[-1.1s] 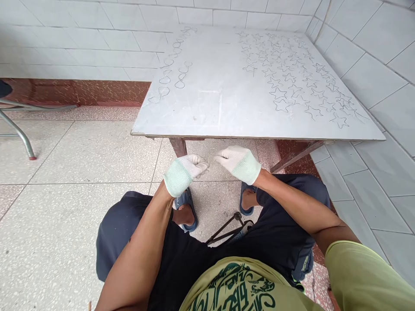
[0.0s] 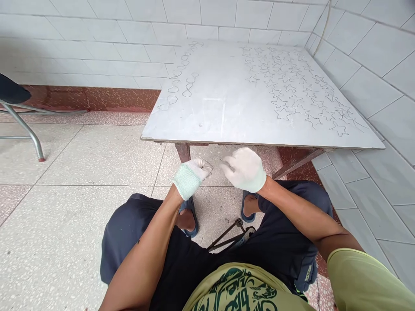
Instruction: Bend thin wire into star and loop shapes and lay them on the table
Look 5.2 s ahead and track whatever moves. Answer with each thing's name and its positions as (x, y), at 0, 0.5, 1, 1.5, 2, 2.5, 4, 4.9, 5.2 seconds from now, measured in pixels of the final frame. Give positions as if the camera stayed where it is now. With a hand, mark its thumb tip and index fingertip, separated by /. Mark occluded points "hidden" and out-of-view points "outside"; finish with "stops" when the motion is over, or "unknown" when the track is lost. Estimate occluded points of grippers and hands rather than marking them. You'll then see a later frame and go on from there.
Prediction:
thin bent wire piece: (217, 167) (216, 165) (215, 164) (215, 166) (217, 165) (217, 165) (216, 161) (215, 161) (214, 158)
left hand: (212, 168)/(208, 174) (212, 169)/(209, 175) (213, 165)/(209, 169) (214, 166)/(210, 169) (220, 164)/(212, 171) (219, 166)/(213, 171) (211, 162)/(210, 167) (217, 159)/(210, 165) (214, 158)/(208, 164)

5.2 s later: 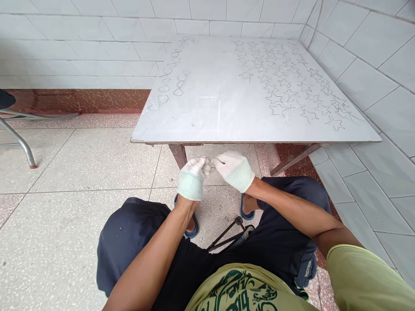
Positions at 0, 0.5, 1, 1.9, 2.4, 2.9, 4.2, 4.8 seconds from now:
thin bent wire piece: (209, 159) (209, 159) (206, 159) (213, 163) (214, 168) (212, 168) (211, 164) (211, 161)
left hand: (208, 158)/(203, 166) (213, 158)/(207, 170) (207, 156)/(202, 165) (218, 161)/(209, 175) (217, 172)/(209, 179) (214, 177)/(205, 179) (209, 166)/(208, 163) (207, 161)/(205, 154)
right hand: (212, 161)/(215, 169) (210, 160)/(210, 158) (209, 163)/(211, 162) (217, 160)/(218, 171) (217, 167)/(220, 169) (217, 156)/(216, 160) (213, 167)/(216, 168) (212, 163)/(217, 166)

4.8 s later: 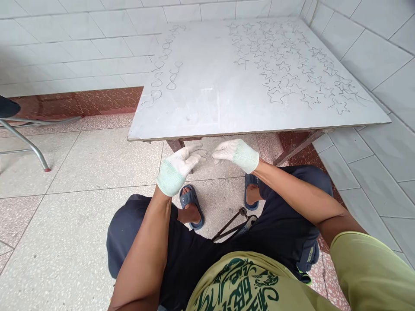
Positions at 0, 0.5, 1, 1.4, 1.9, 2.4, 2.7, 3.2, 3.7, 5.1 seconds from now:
thin bent wire piece: (207, 155) (212, 160) (211, 155) (207, 159) (208, 162) (208, 163) (207, 159) (209, 159) (207, 168) (208, 160)
left hand: (203, 155)/(202, 148) (216, 165)/(207, 171) (212, 160)/(206, 164) (208, 159)/(204, 164) (210, 163)/(201, 172) (210, 166)/(202, 173) (209, 162)/(202, 169) (211, 165)/(205, 171) (211, 171)/(205, 175) (209, 164)/(206, 167)
right hand: (209, 157)/(214, 159) (211, 154)/(214, 156) (212, 149)/(213, 156) (210, 158)/(213, 160) (213, 162)/(213, 162) (211, 162)/(213, 164) (216, 149)/(207, 148) (213, 151)/(210, 158) (207, 162)/(207, 165) (212, 156)/(206, 161)

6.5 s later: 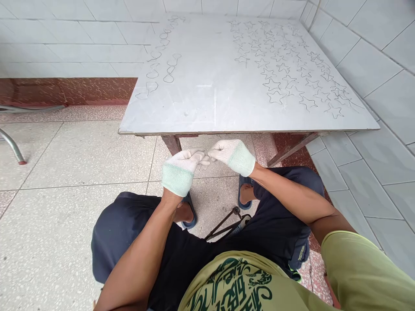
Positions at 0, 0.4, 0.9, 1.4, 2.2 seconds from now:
thin bent wire piece: (205, 153) (203, 154) (200, 151) (198, 152) (202, 144)
left hand: (205, 151)/(205, 152) (201, 148)/(202, 151) (195, 146)/(196, 149) (193, 144)/(192, 147) (188, 140)/(194, 147)

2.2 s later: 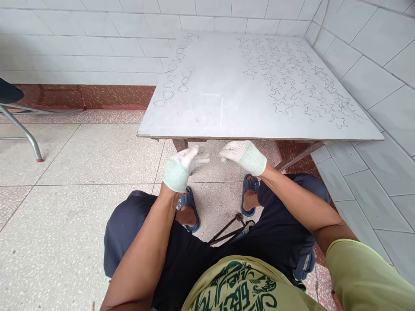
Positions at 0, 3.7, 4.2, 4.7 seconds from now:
figure-eight wire loop: (184, 85) hidden (203, 119) (207, 125)
left hand: (200, 144)/(204, 151) (209, 192)/(206, 183) (209, 185)/(207, 183) unknown

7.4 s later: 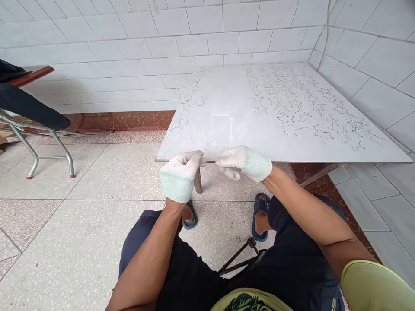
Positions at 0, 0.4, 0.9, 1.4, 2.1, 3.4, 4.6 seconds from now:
thin bent wire piece: (206, 162) (203, 163) (206, 166) (214, 162) (215, 160) stops
figure-eight wire loop: (209, 157) (205, 153) (209, 154) (215, 158) (216, 158) stops
left hand: (200, 152)/(203, 159) (196, 152)/(199, 157) (202, 154)/(204, 155) (209, 160)/(210, 157) (213, 159)/(214, 160) (218, 164)/(221, 169) (211, 167)/(211, 157)
right hand: (212, 162)/(221, 170) (213, 143)/(223, 166) (212, 157)/(216, 164) (216, 158)/(217, 164) (216, 155)/(220, 168) (224, 155)/(220, 149) (221, 158)/(225, 162)

